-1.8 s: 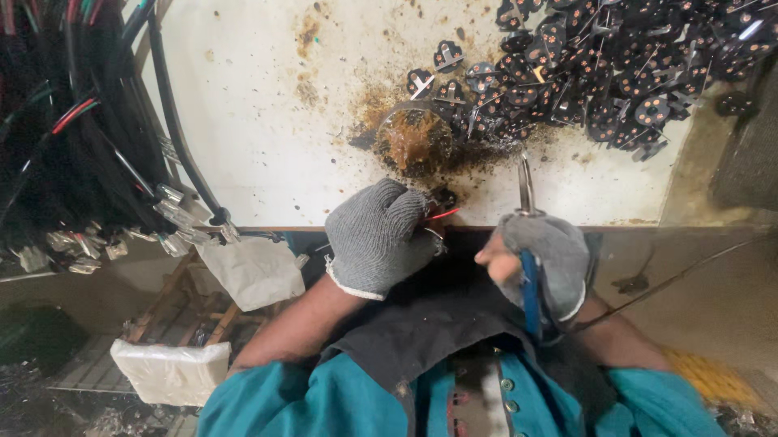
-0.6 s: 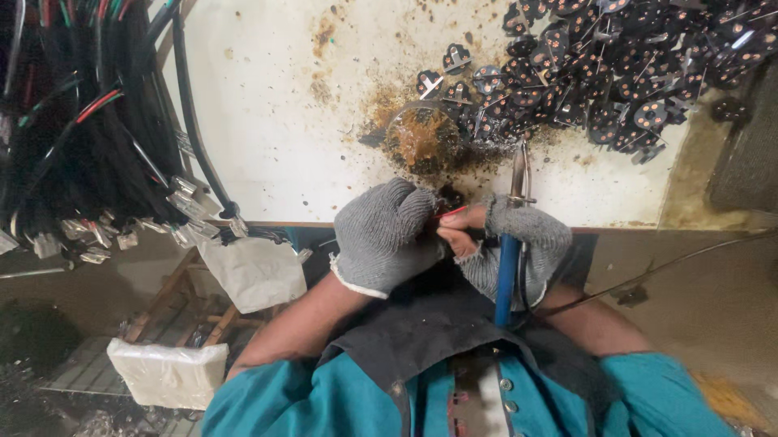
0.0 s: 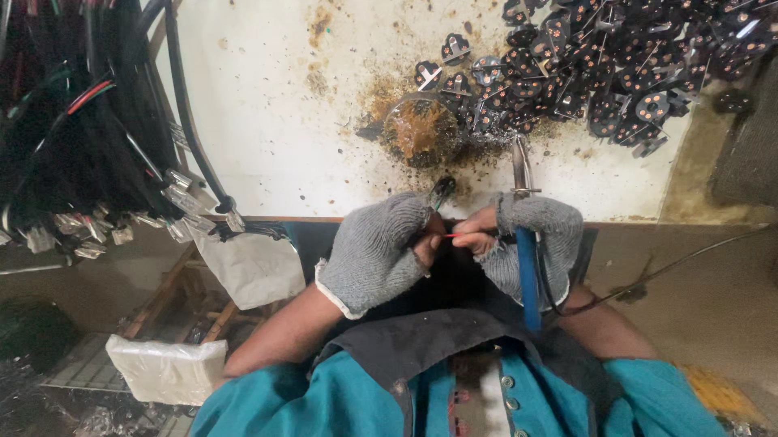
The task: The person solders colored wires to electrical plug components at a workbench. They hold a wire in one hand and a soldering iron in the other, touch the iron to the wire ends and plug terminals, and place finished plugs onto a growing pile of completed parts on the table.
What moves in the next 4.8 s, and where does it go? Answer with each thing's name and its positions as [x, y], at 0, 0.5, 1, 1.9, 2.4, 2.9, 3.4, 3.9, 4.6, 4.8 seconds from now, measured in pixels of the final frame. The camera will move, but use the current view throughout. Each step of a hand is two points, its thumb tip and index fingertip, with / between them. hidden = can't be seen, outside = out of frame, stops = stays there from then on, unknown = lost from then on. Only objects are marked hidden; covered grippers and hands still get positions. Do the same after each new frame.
blue-handled soldering iron: [525, 234] [531, 242] [540, 212] [533, 222] [537, 243] [494, 218] [495, 224] [506, 243] [485, 255] [482, 254]
black cable with colored wires: [433, 234] [426, 235] [326, 148] [332, 157] [414, 249] [423, 200] stops
black round plug insert: [444, 187] [438, 187] [352, 93] [339, 92] [458, 220] [445, 194] [441, 196] [442, 193] stops
left hand: [436, 241]/[432, 233] [445, 252]/[432, 241] [369, 147]/[348, 154] [369, 148]/[352, 163] [448, 280]/[430, 273] [429, 221]/[430, 206] [431, 212]/[424, 202] [430, 217]/[429, 202] [430, 217]/[426, 200] [429, 212]/[424, 206]
right hand: [458, 229]/[464, 228] [459, 241]/[462, 234] [476, 198]/[483, 193] [476, 197]/[483, 198] [465, 237]/[479, 213] [471, 205]/[471, 199] [457, 215]/[457, 212] [464, 266]/[474, 213] [470, 261]/[472, 270] [465, 253]/[482, 273]

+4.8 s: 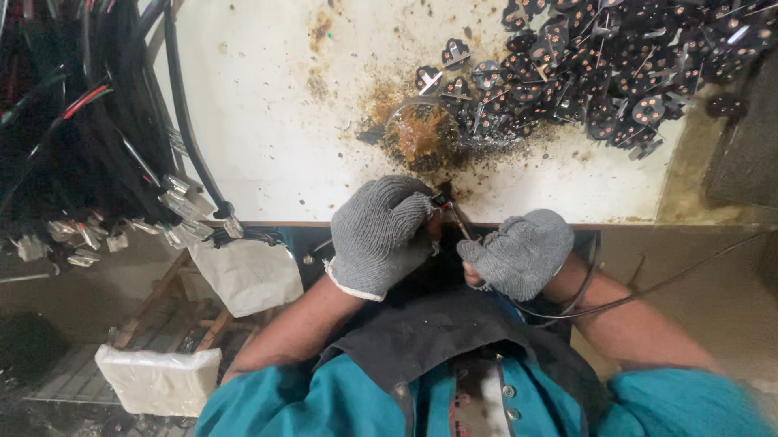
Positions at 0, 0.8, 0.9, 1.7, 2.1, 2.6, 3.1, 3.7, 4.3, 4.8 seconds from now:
blue-handled soldering iron: [483, 257] [489, 262] [487, 262] [517, 253] [519, 225] [502, 232] [489, 244] [531, 240] [519, 244] [653, 196]
black cable with colored wires: [432, 206] [432, 209] [431, 207] [434, 211] [431, 213] [434, 213] [432, 213] [393, 240] hidden hidden
black round plug insert: [442, 194] [443, 198] [442, 196] [444, 202] [442, 209] [440, 207] [440, 204] [449, 209] hidden hidden
left hand: [433, 217]/[428, 210] [434, 220]/[429, 212] [432, 224]/[427, 215] [435, 226]/[430, 217] [434, 225]/[429, 214] [433, 226]/[429, 216] [430, 219]/[424, 215] [374, 256]/[376, 238] unknown
right hand: [466, 257]/[484, 277] [475, 269]/[474, 263] [469, 264]/[477, 277] [477, 262]/[494, 244] [466, 225]/[464, 213] [458, 221]/[453, 208] [463, 218]/[453, 202] [474, 215]/[475, 204] [472, 233]/[467, 224] [578, 164]/[622, 161]

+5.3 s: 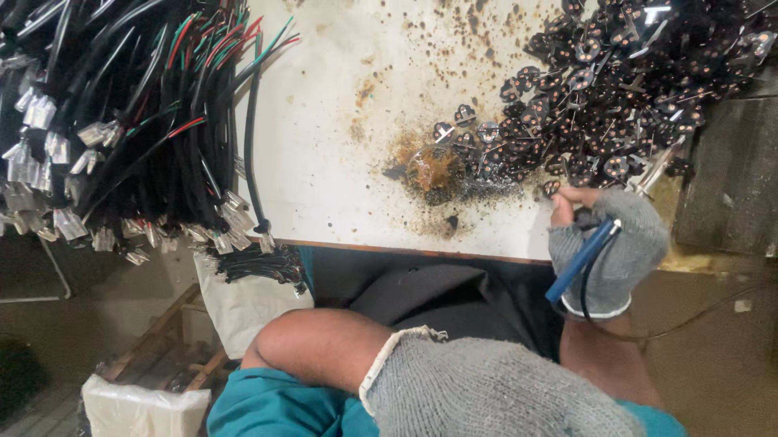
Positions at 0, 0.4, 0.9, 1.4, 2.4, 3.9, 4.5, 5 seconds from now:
blue-handled soldering iron: [609, 226] [560, 251] [522, 267] [533, 256] [504, 245] [552, 263] [539, 269] [538, 269]
black cable with colored wires: [249, 140] [249, 140] [249, 140] [249, 140] [249, 140] [432, 271] [442, 271] [436, 278]
black round plug insert: [551, 188] [486, 243] [461, 243] [462, 249] [458, 217] [460, 226] stops
left hand: outside [502, 395]/[515, 350] [462, 266]/[462, 240] [446, 280]/[461, 252] [432, 262]/[443, 242] [416, 285]/[428, 267] [457, 272]/[443, 270] [457, 290]/[452, 278]
right hand: [552, 197]/[572, 199] [493, 242]/[498, 238] [477, 250]/[482, 246] [472, 249]/[483, 247] [477, 228]/[474, 213] [484, 266]/[486, 248] [474, 274]/[474, 266] [473, 282]/[477, 276]

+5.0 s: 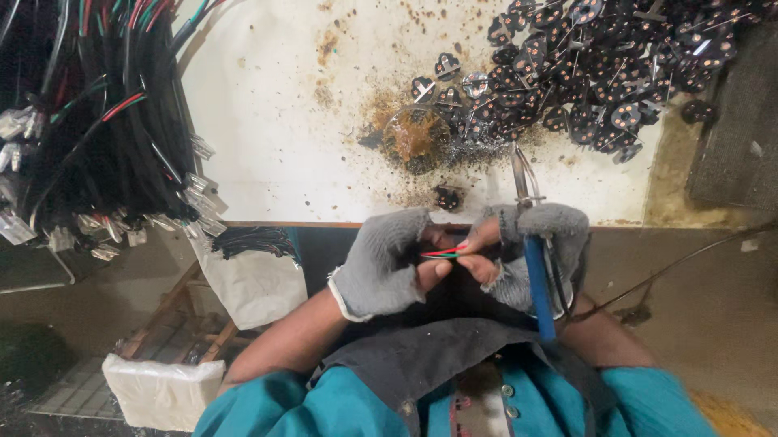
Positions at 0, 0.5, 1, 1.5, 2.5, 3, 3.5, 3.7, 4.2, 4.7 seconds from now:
blue-handled soldering iron: [532, 240] [558, 229] [520, 224] [537, 236] [492, 224] [509, 252] [497, 264] [494, 264] [484, 264] [493, 265]
black cable with colored wires: [423, 254] [405, 241] [417, 234] [373, 229] [342, 174] [422, 214] stops
left hand: [445, 268]/[439, 255] [430, 238]/[424, 237] [432, 244]/[429, 234] [395, 207]/[382, 213] [377, 168]/[363, 170] [428, 226]/[422, 212] [432, 214]/[425, 203] [431, 218]/[426, 202] [428, 213]/[425, 198] [431, 216]/[425, 207]
right hand: [462, 258]/[467, 251] [474, 229]/[482, 220] [455, 231]/[461, 227] [462, 215]/[468, 210] [449, 205]/[463, 209] [467, 271]/[484, 225] [474, 262]/[476, 241] [475, 256]/[470, 243] [460, 252]/[482, 270] [473, 259]/[471, 247]

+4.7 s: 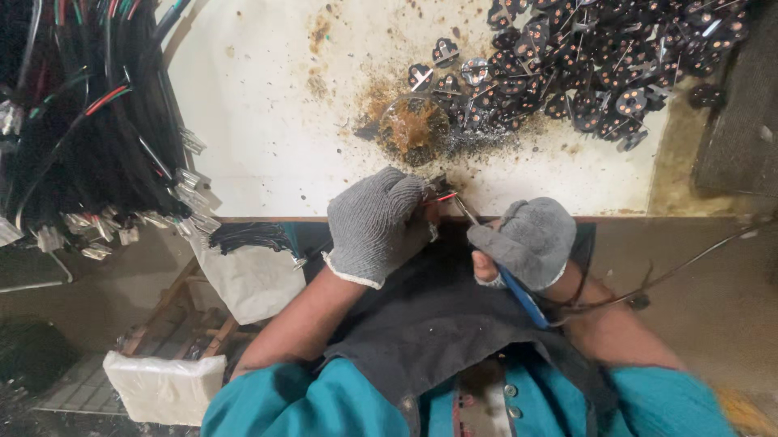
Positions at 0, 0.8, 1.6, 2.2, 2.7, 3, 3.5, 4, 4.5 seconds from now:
blue-handled soldering iron: [495, 257] [489, 254] [494, 254] [541, 224] [506, 202] [501, 198] [503, 206] [512, 200] [517, 200]
black cable with colored wires: [427, 203] [428, 200] [429, 199] [430, 200] [427, 199] [427, 197] [426, 200] [420, 224] [421, 218]
black round plug insert: [440, 186] [440, 186] [440, 186] [441, 187] [438, 187] [438, 185] [439, 186] [446, 206] [447, 212]
left hand: [431, 209]/[425, 200] [430, 209]/[425, 193] [431, 205]/[419, 198] [431, 205]/[425, 192] [430, 209]/[425, 190] [429, 209]/[423, 188] [432, 209]/[429, 187] [419, 230]/[412, 220] [418, 230]/[426, 217]
right hand: [474, 251]/[472, 240] [465, 246]/[481, 272] [476, 259]/[476, 231] [486, 207]/[494, 196] [458, 203]/[458, 184] [459, 196]/[453, 180] [461, 196]/[457, 178] [455, 219]/[456, 190] [455, 226]/[475, 212]

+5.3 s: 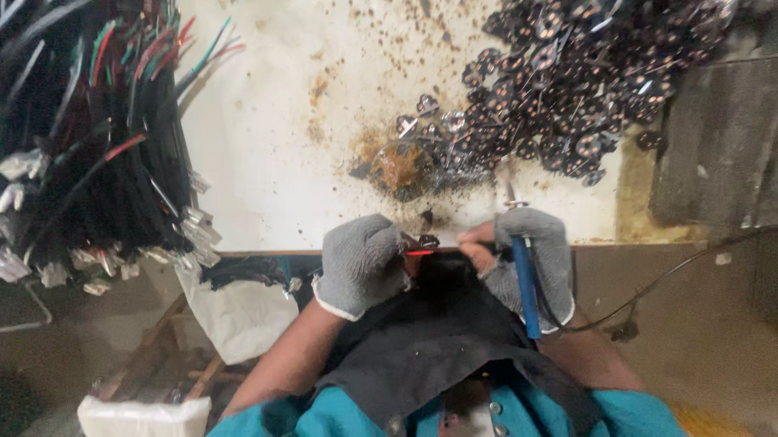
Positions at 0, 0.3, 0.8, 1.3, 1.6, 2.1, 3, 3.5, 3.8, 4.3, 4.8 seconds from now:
blue-handled soldering iron: [519, 245] [499, 262] [498, 231] [489, 236] [489, 248] [479, 251] [524, 260] [526, 252] [503, 266] [514, 269] [510, 259]
black cable with colored wires: [405, 252] [394, 256] [405, 259] [409, 263] [407, 262] [402, 255] [424, 278] [428, 273] [420, 258] [430, 267] [426, 268]
black round plug insert: [427, 242] [420, 240] [428, 241] [433, 250] [435, 253] [429, 224] [442, 245] [432, 230] [424, 217] [440, 231] [433, 230]
left hand: [409, 261]/[404, 248] [410, 255]/[403, 249] [404, 268]/[413, 252] [406, 271]/[414, 257] [401, 273]/[412, 254] [399, 269]/[399, 257] [426, 279]/[437, 278] [434, 276]/[424, 275] [428, 257]/[420, 257] [433, 275]/[425, 271] [426, 275]/[421, 271]
right hand: [466, 244]/[485, 234] [460, 252]/[452, 236] [452, 244]/[453, 231] [448, 253]/[455, 234] [445, 250]/[448, 242] [451, 237]/[445, 225] [458, 275]/[467, 268] [471, 270]/[492, 243] [449, 277]/[451, 261] stops

